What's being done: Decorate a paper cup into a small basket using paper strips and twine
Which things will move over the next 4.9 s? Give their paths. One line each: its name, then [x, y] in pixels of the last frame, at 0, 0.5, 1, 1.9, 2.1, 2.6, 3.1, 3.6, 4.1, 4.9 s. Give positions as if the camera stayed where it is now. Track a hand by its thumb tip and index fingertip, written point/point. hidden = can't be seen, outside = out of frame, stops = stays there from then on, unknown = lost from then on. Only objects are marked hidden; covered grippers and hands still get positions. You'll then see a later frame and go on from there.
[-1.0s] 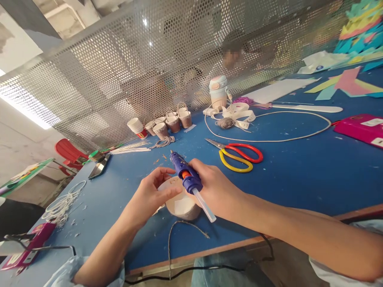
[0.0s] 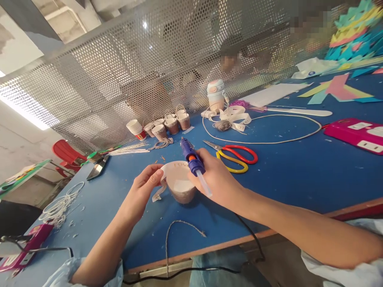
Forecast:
purple hot glue gun: [193, 159] [196, 154] [201, 144] [196, 141] [196, 141] [197, 147] [197, 150] [198, 150] [197, 150] [202, 161]
twine-wrapped paper cup: [181, 183] [181, 180] [176, 173] [173, 171] [175, 171] [169, 169] [173, 171] [180, 172] [180, 170] [184, 170]
white printed ribbon strip: [163, 175] [163, 172] [166, 163] [169, 164] [170, 160] [167, 161] [168, 163] [169, 161] [166, 156] [168, 154]
left hand: [163, 169]/[168, 168] [178, 192]/[171, 188] [180, 183]/[167, 173] [168, 174]/[166, 154] [174, 170]/[177, 155] [167, 168]/[171, 164] [166, 172]/[171, 156] [158, 173]/[167, 165] [159, 161]/[162, 164] [163, 157]/[166, 160]
right hand: [192, 171]/[195, 165] [184, 166]/[198, 162] [184, 152]/[194, 157] [184, 149]/[190, 159] [185, 151]/[190, 160] [183, 154]/[189, 164] [184, 157]/[188, 162] [186, 160]/[189, 164] [184, 160]/[190, 163] [196, 169]/[202, 172]

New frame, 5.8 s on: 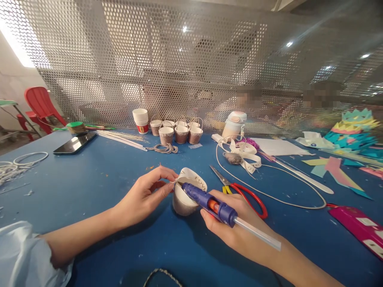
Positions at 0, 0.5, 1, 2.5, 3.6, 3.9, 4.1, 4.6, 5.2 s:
purple hot glue gun: [209, 203] [200, 218] [199, 219] [199, 211] [199, 215] [203, 207] [207, 199] [204, 203] [222, 197]
white printed ribbon strip: [180, 176] [178, 176] [177, 176] [171, 184] [171, 187] [171, 188] stops
left hand: [173, 182]/[177, 185] [168, 179]/[173, 179] [172, 182]/[177, 184] [175, 191]/[179, 182] [178, 194]/[181, 181] stops
right hand: [204, 210]/[214, 220] [204, 223]/[201, 225] [205, 223]/[203, 227] [203, 215]/[204, 221] [206, 214]/[206, 224] [201, 213]/[208, 224] [202, 211]/[208, 230] [200, 207]/[206, 222] [210, 206]/[228, 225]

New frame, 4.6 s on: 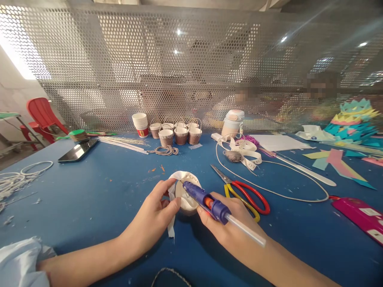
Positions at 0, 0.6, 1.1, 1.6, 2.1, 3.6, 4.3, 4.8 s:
purple hot glue gun: [206, 202] [223, 195] [220, 173] [210, 167] [209, 168] [204, 178] stops
twine-wrapped paper cup: [187, 195] [191, 196] [194, 197] [199, 199] [201, 199] [197, 207] stops
white printed ribbon strip: [172, 189] [170, 189] [175, 182] [184, 183] [190, 180] [189, 185] [188, 182] [185, 186]
left hand: [182, 194]/[179, 180] [182, 194]/[179, 191] [180, 192]/[178, 181] [185, 192]/[187, 184] [189, 193]/[191, 191] [194, 182]/[185, 189] [194, 184]/[187, 185] [191, 186]/[183, 188]
right hand: [202, 206]/[209, 220] [211, 204]/[230, 222] [208, 179]/[207, 183] [205, 179]/[205, 179] [203, 181]/[209, 180] [202, 188]/[209, 188] [202, 186]/[209, 188] [200, 189]/[207, 190]

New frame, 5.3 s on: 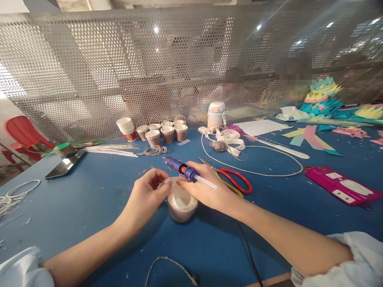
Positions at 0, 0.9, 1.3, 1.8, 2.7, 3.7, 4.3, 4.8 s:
purple hot glue gun: [181, 169] [182, 173] [183, 171] [211, 157] [202, 167] [213, 200] [204, 212] [202, 218]
white printed ribbon strip: [171, 181] [170, 182] [170, 181] [162, 186] [166, 191] [165, 187] [163, 192] [162, 194]
left hand: [173, 180]/[170, 183] [172, 185]/[171, 181] [174, 184]/[172, 181] [170, 195]/[171, 180] [183, 175]/[182, 180] [175, 177]/[173, 184] [181, 178]/[171, 186] [181, 180]/[172, 188]
right hand: [183, 181]/[189, 181] [181, 186]/[186, 181] [178, 181]/[188, 180] [199, 165]/[200, 167] [193, 179]/[201, 177] [209, 209]/[214, 215] [208, 217]/[208, 219] [208, 220]/[207, 224]

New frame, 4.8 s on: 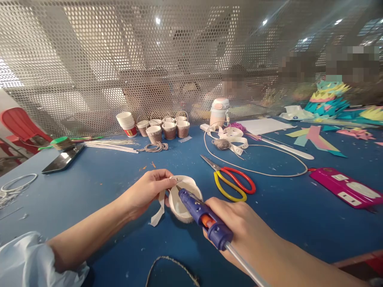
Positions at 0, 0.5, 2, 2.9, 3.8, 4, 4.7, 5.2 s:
purple hot glue gun: [205, 218] [201, 224] [226, 228] [226, 228] [224, 230] [224, 231] [273, 265] [285, 254]
twine-wrapped paper cup: [184, 202] [184, 202] [193, 220] [193, 222] [194, 223] [193, 223] [197, 224] [200, 221]
white printed ribbon strip: [164, 192] [164, 196] [170, 225] [168, 227] [168, 230] [168, 231] [176, 193] [177, 202]
left hand: [184, 179]/[174, 186] [182, 180]/[176, 189] [190, 196]/[180, 204] [188, 197]/[179, 207] [190, 202]/[181, 209] [190, 201]/[181, 209] [183, 194]/[175, 205] [188, 202]/[175, 214]
right hand: [212, 220]/[210, 224] [220, 227]/[214, 236] [209, 235]/[226, 274] [207, 234]/[229, 271] [207, 235]/[197, 254] [203, 242]/[193, 248] [227, 263]/outside [241, 246]/outside

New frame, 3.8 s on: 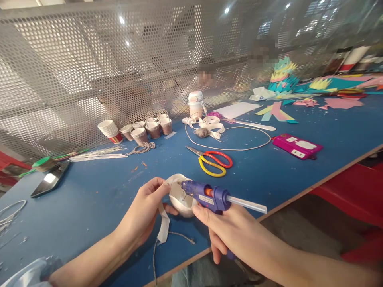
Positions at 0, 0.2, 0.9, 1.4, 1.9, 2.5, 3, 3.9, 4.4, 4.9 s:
purple hot glue gun: [206, 196] [206, 197] [237, 206] [243, 196] [178, 155] [174, 167] [173, 166] [228, 168] [207, 197] [200, 206]
white printed ribbon strip: [163, 208] [163, 208] [165, 179] [166, 186] [167, 183] [164, 185] [163, 185] [163, 193] [165, 200] [165, 201]
left hand: [177, 182]/[171, 191] [176, 181]/[171, 191] [171, 179]/[166, 189] [175, 183]/[167, 195] [171, 180]/[166, 191] [171, 183]/[166, 192] [170, 181]/[169, 190] [167, 185]/[164, 191] [170, 182]/[165, 190] [171, 182]/[165, 191]
right hand: [193, 202]/[189, 221] [190, 208]/[186, 217] [207, 215]/[239, 248] [214, 200]/[234, 223] [180, 174]/[184, 173] [184, 182]/[183, 177] [181, 180]/[183, 177] [205, 184]/[216, 205] [203, 208]/[207, 219] [199, 213]/[204, 224]

